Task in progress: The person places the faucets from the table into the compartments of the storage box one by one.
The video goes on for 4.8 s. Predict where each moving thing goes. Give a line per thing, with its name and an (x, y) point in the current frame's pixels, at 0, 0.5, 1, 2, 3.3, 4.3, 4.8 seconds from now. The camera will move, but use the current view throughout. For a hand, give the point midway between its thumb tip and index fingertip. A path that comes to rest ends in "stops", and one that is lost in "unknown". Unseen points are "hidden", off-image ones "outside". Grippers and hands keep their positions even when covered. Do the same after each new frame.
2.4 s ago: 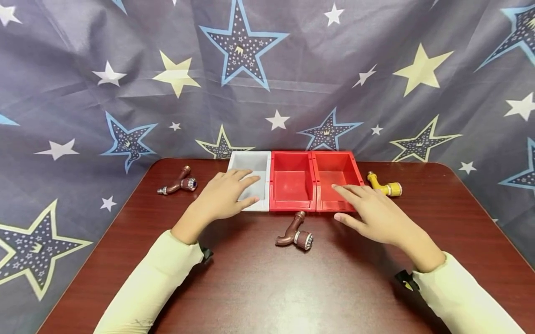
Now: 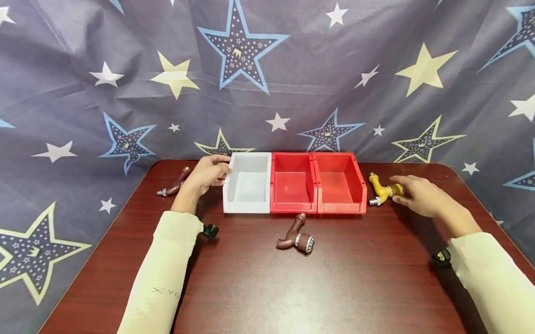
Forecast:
yellow faucet: (384, 191) (384, 191) (384, 190) (380, 186) (379, 150) (344, 163) (336, 172)
right hand: (382, 188) (385, 191) (384, 192) (379, 188) (382, 154) (346, 165) (336, 173)

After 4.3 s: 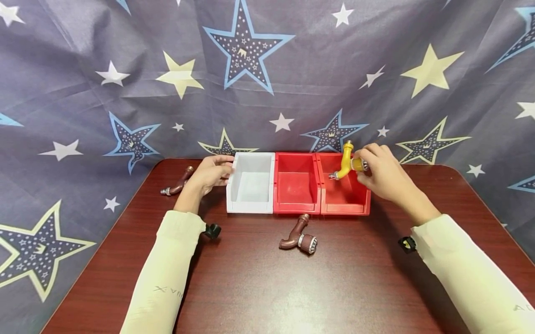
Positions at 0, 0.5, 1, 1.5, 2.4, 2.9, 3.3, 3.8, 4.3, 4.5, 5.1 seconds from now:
yellow faucet: (349, 164) (340, 173) (335, 179) (337, 181) stops
right hand: (350, 166) (340, 174) (335, 180) (336, 180) (337, 183) (338, 180) (342, 176) (335, 179) (322, 192) (316, 202) (300, 229)

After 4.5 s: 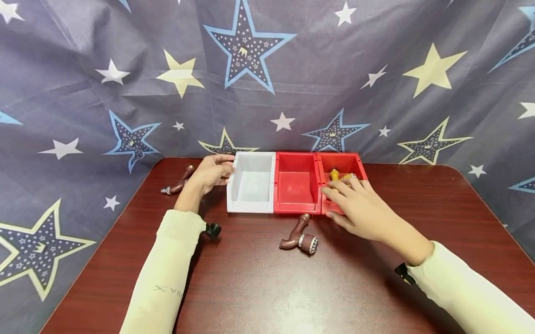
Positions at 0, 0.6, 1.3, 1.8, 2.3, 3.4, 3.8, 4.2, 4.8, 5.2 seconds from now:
brown faucet: (298, 238) (298, 238) (298, 238) (297, 237) (299, 237) (298, 234) (300, 217) (301, 197) (295, 180) (295, 177)
right hand: (316, 202) (300, 229) (300, 247) (299, 247) (302, 244) (304, 239) (306, 224) (305, 205) (297, 189) (295, 185)

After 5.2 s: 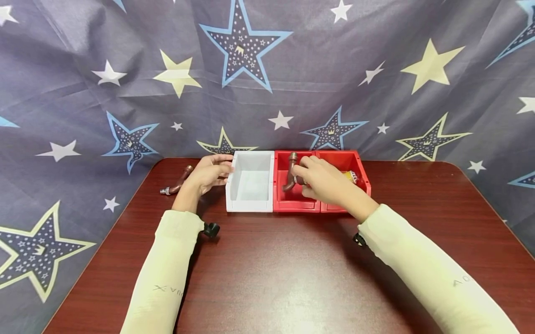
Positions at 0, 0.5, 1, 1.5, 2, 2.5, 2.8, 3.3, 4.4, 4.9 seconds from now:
brown faucet: (293, 175) (291, 177) (290, 184) stops
right hand: (293, 184) (289, 185) (287, 187) (288, 188) (289, 187) (289, 187) (290, 187) (292, 183) (307, 171) (330, 162)

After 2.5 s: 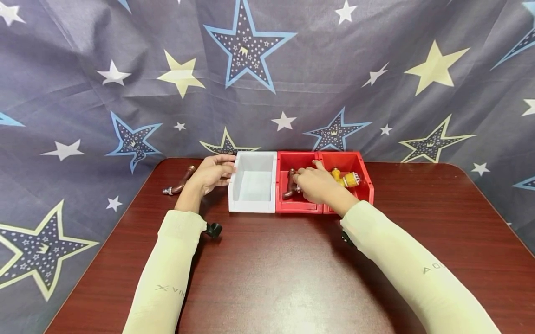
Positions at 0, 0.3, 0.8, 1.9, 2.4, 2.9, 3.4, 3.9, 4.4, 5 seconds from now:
left hand: (231, 164) (231, 164) (231, 164) (231, 164) (231, 164) (230, 165) (230, 164) (230, 164) (229, 164) (214, 164)
right hand: (292, 187) (292, 188) (294, 184) (310, 172) (333, 163) (350, 163) (353, 167) stops

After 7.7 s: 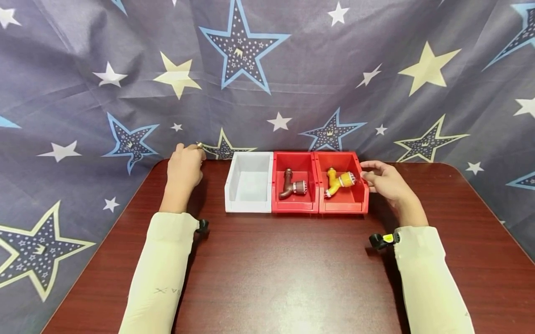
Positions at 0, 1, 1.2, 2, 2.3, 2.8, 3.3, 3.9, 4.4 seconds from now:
brown faucet: (196, 153) (248, 146) (258, 150) hidden hidden (268, 180) (270, 185) stops
left hand: (194, 163) (241, 164) (249, 169) (264, 170) (259, 174) (254, 180) (254, 184) (254, 187) (256, 181)

